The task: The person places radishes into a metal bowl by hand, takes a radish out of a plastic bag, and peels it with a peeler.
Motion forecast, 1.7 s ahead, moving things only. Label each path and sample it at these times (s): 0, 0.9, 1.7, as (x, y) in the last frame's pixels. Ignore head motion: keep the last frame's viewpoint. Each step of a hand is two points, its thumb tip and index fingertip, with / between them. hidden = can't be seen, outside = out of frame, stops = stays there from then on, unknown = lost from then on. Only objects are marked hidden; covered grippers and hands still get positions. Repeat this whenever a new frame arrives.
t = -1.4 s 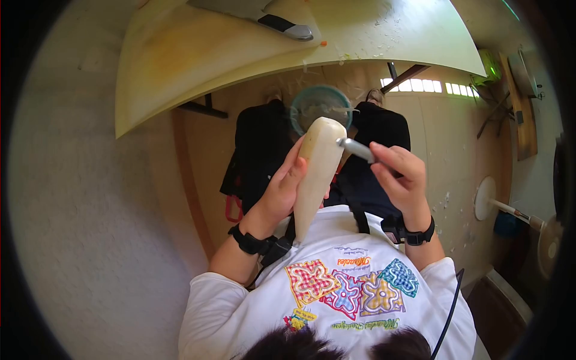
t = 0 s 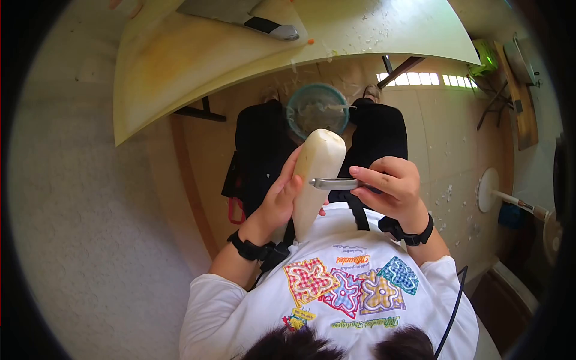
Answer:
metal vegetable peeler: (337, 184) (340, 173) (343, 129)
left hand: (294, 178)/(311, 144) (279, 156)/(317, 151) (292, 166)/(329, 178)
right hand: (356, 188)/(353, 167) (354, 181)/(355, 170) (356, 142)/(362, 134)

